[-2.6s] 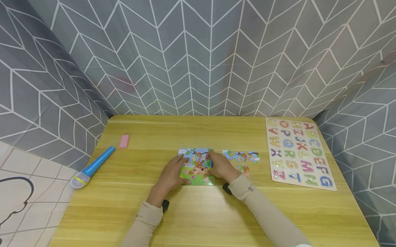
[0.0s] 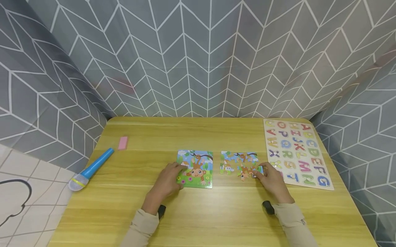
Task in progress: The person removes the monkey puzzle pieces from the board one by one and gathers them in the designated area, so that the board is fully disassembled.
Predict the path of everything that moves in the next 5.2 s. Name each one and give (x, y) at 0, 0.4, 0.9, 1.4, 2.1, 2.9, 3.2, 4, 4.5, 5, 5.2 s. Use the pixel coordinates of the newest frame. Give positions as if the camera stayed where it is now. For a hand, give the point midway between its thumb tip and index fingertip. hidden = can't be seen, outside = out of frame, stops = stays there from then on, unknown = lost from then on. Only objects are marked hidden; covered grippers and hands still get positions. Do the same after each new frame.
right hand: (255, 169) (257, 171) (256, 172) (257, 174) (257, 175) (202, 180) (195, 181) stops

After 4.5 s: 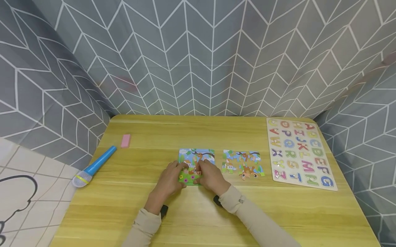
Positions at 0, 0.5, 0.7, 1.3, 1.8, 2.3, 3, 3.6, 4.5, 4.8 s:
green flowered corner jigsaw piece: (185, 179) (185, 179) (185, 179) (184, 177) (183, 174) (185, 174) (217, 184) (230, 184) stops
green jigsaw piece with monkey chin: (195, 179) (195, 179) (195, 179) (195, 177) (196, 176) (204, 175) (237, 186) (246, 188) stops
left hand: (185, 178) (185, 178) (185, 178) (185, 178) (182, 174) (184, 171) (217, 179) (225, 177) stops
right hand: (194, 180) (194, 179) (194, 179) (193, 178) (195, 175) (203, 172) (237, 182) (246, 184) stops

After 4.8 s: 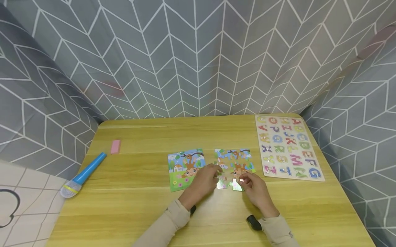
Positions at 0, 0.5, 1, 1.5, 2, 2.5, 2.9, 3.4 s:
green corner jigsaw piece with monkey paw: (202, 180) (202, 180) (202, 180) (202, 180) (201, 177) (199, 177) (200, 176) (212, 175)
left hand: (218, 176) (195, 175) (184, 179) (184, 179) unknown
right hand: (237, 181) (238, 181) (234, 175) (210, 175) (198, 179) (198, 181) (199, 177) (214, 173)

